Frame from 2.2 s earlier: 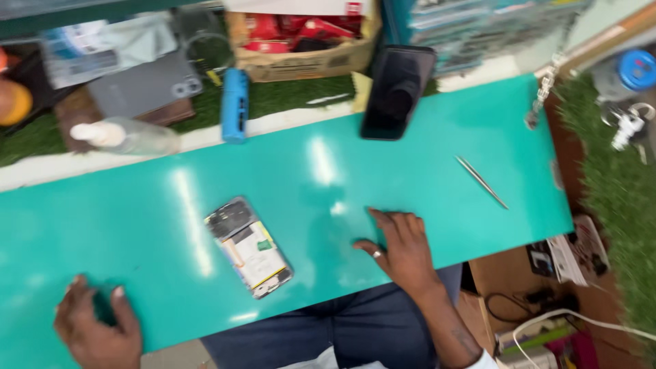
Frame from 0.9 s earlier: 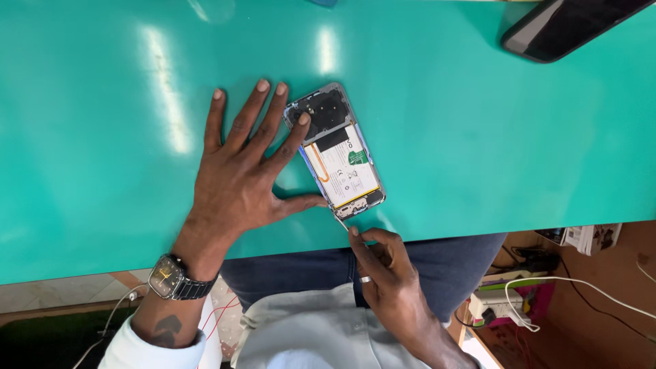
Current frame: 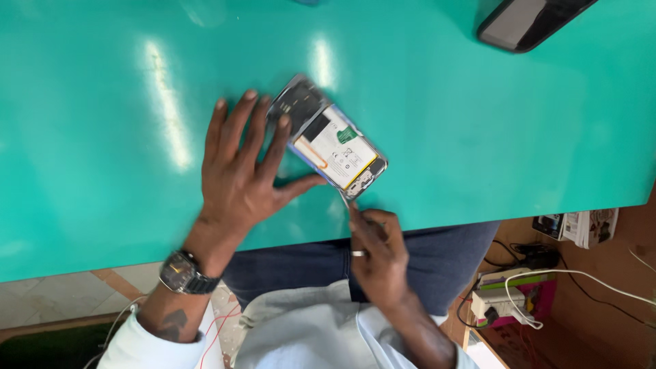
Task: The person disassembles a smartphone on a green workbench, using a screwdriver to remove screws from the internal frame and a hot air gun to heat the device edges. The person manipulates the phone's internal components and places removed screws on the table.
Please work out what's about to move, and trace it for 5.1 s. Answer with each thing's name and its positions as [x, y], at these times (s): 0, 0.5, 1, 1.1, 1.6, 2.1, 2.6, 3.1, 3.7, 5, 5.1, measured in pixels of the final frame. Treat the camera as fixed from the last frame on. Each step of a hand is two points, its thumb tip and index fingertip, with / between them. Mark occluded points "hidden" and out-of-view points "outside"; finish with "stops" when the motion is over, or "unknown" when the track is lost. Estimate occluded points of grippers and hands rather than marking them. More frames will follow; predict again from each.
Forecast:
opened smartphone with exposed battery: [328, 137] [330, 157] [335, 171] [333, 175] [341, 180] [341, 179] [343, 180] [332, 169] [321, 124] [308, 125] [308, 126]
metal tweezers: [353, 213] [408, 187] [413, 182] [409, 180] [414, 185] [416, 184] [417, 180] [417, 146] [398, 93] hidden hidden
left hand: [324, 181]/[286, 116] [331, 191]/[320, 126] [349, 193]/[333, 128] [346, 190]/[319, 124] [368, 187]/[334, 121] [366, 184]/[363, 121] [359, 191]/[349, 125] [304, 239]/[327, 167] [304, 189]/[294, 138] [260, 183]/[251, 115] [261, 185]/[253, 116]
right hand: [361, 238]/[351, 207] [417, 199]/[406, 184] [405, 191]/[403, 171] [399, 197]/[400, 177] [402, 192]/[402, 172] [402, 193]/[408, 175] [407, 187]/[410, 171] [418, 156]/[409, 144] [398, 102]/[379, 85] [396, 149]/[374, 141] [391, 150]/[370, 143]

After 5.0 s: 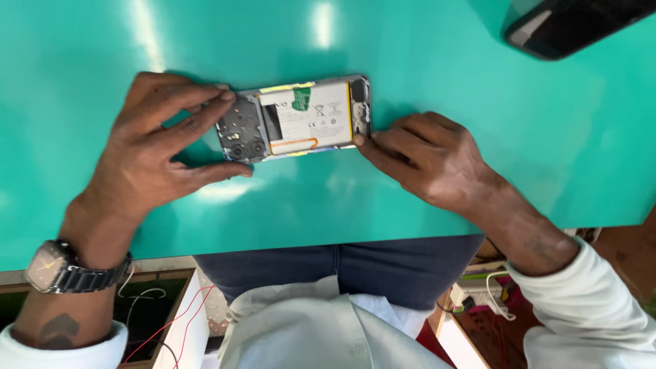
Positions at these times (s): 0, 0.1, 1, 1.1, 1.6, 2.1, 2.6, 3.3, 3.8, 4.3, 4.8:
opened smartphone with exposed battery: [294, 119] [293, 120] [295, 119] [295, 119] [296, 114] [296, 111] [296, 111] [301, 110] [303, 107] [299, 105] [297, 106]
metal tweezers: hidden hidden hidden hidden hidden hidden hidden [399, 132] [403, 131] [373, 131] [398, 126]
left hand: [237, 178]/[228, 105] [238, 181]/[230, 107] [240, 178]/[240, 103] [241, 178]/[239, 101] [243, 173]/[239, 99] [245, 171]/[244, 96] [251, 168]/[248, 91] [254, 170]/[249, 91] [249, 168]/[244, 94] [250, 169]/[248, 87] [250, 169]/[249, 83]
right hand: [388, 151]/[365, 142] [383, 152]/[361, 144] [375, 151]/[359, 142] [371, 151]/[354, 143] [391, 143]/[364, 134] [382, 146]/[354, 138] [398, 141]/[361, 132] [393, 142]/[379, 139] [402, 136]/[362, 132] [367, 149]/[336, 140] [395, 129]/[358, 129]

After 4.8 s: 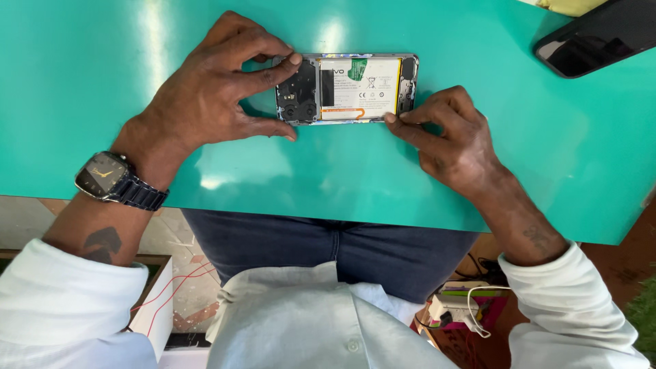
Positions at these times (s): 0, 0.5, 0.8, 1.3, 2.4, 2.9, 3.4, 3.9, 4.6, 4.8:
opened smartphone with exposed battery: [346, 88] [346, 87] [347, 86] [349, 87] [356, 85] [351, 102] [350, 103] [352, 102] [348, 98] [348, 93]
metal tweezers: [425, 124] [405, 125] [424, 126] [432, 121] [415, 132] [384, 175] [376, 170] [400, 157] [399, 145] [399, 140]
left hand: [290, 142]/[310, 60] [289, 144]/[312, 61] [290, 144]/[311, 60] [283, 145]/[303, 67] [311, 149]/[302, 75] [311, 161]/[296, 99] [309, 160]/[290, 101] [309, 159]/[292, 99] [307, 167]/[287, 101] [305, 169]/[288, 100]
right hand: [420, 128]/[389, 122] [398, 133]/[372, 122] [418, 133]/[390, 126] [421, 131]/[392, 123] [428, 147]/[407, 122] [397, 162]/[407, 139] [369, 170]/[378, 160] [399, 160]/[402, 148] [393, 147]/[395, 136] [389, 138]/[395, 125]

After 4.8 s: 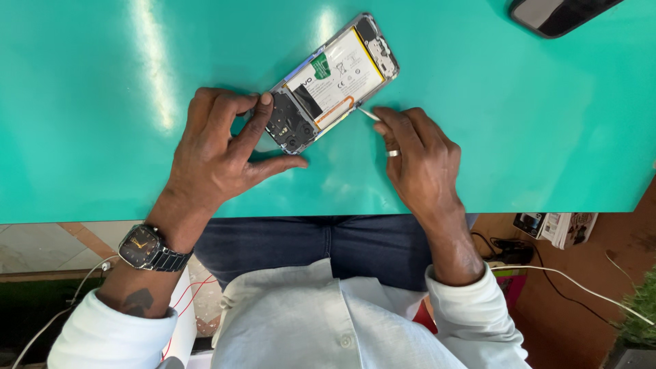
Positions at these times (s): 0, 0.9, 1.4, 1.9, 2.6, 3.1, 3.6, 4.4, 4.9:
metal tweezers: [387, 126] [384, 139] [359, 190] [293, 318] [364, 147] [408, 106] [496, 101] [384, 276] [396, 110]
small crumpled wad of adhesive: [359, 106] [347, 122] [321, 180] [257, 337] [327, 135] [377, 116] [464, 69] stops
left hand: [297, 167]/[267, 99] [298, 165]/[271, 99] [301, 165]/[273, 97] [301, 164]/[271, 98] [306, 166]/[276, 100] [304, 164]/[273, 101] [302, 167]/[273, 105] [265, 234]/[269, 209] [265, 182]/[233, 136]
right hand: [378, 125]/[381, 110] [364, 133]/[371, 128] [341, 188]/[345, 181] [304, 308]/[297, 297] [359, 142]/[348, 131] [383, 122]/[390, 114] [462, 106]/[479, 95] [407, 279]/[368, 262] [403, 118]/[367, 111]

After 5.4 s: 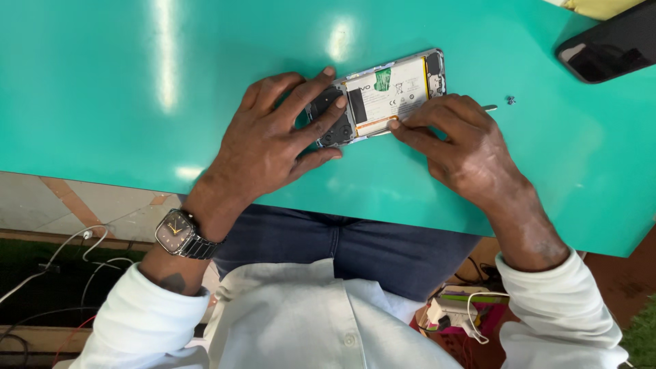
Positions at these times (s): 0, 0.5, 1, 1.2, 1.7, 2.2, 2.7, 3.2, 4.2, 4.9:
metal tweezers: [441, 119] [425, 129] [436, 130] [425, 127] [411, 134] [405, 146] [415, 140] [373, 167] [349, 182] [379, 165]
curled blue-black adhesive strip: hidden hidden hidden hidden hidden [355, 139] [353, 140] [104, 47] stops
left hand: [335, 159]/[339, 106] [334, 166]/[340, 112] [335, 165]/[345, 108] [334, 165]/[342, 110] [333, 166]/[342, 110] [331, 166]/[344, 119] [339, 147]/[335, 139] [309, 167]/[304, 122] [318, 159]/[325, 126] [320, 154]/[324, 129]
right hand: [431, 144]/[399, 131] [407, 144]/[381, 135] [418, 147]/[400, 128] [409, 140]/[384, 133] [391, 147]/[369, 140] [393, 154]/[379, 148] [411, 146]/[395, 129] [382, 173]/[356, 157] [352, 192]/[340, 165] [398, 178]/[364, 161]

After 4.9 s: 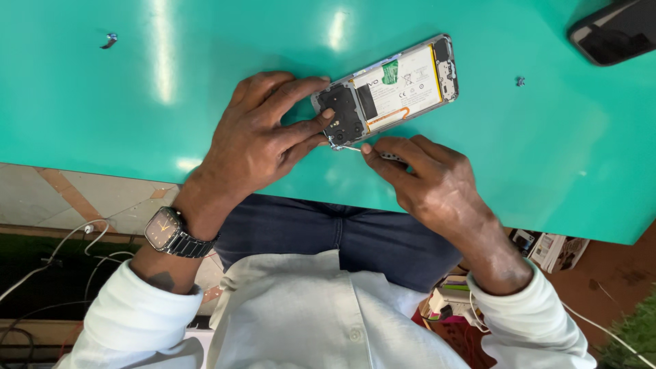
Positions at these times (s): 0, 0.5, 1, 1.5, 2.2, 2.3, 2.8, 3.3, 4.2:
metal tweezers: [385, 156] [384, 161] [384, 158] [387, 158] [393, 164] [387, 169] [389, 168] [379, 168] [357, 180]
right hand: [405, 168]/[370, 152] [399, 171]/[370, 156] [388, 168]/[364, 152] [395, 172]/[363, 158] [383, 168]/[372, 153] [385, 175]/[367, 158] [403, 182]/[370, 160] [386, 183]/[359, 160] [356, 195]/[344, 160]

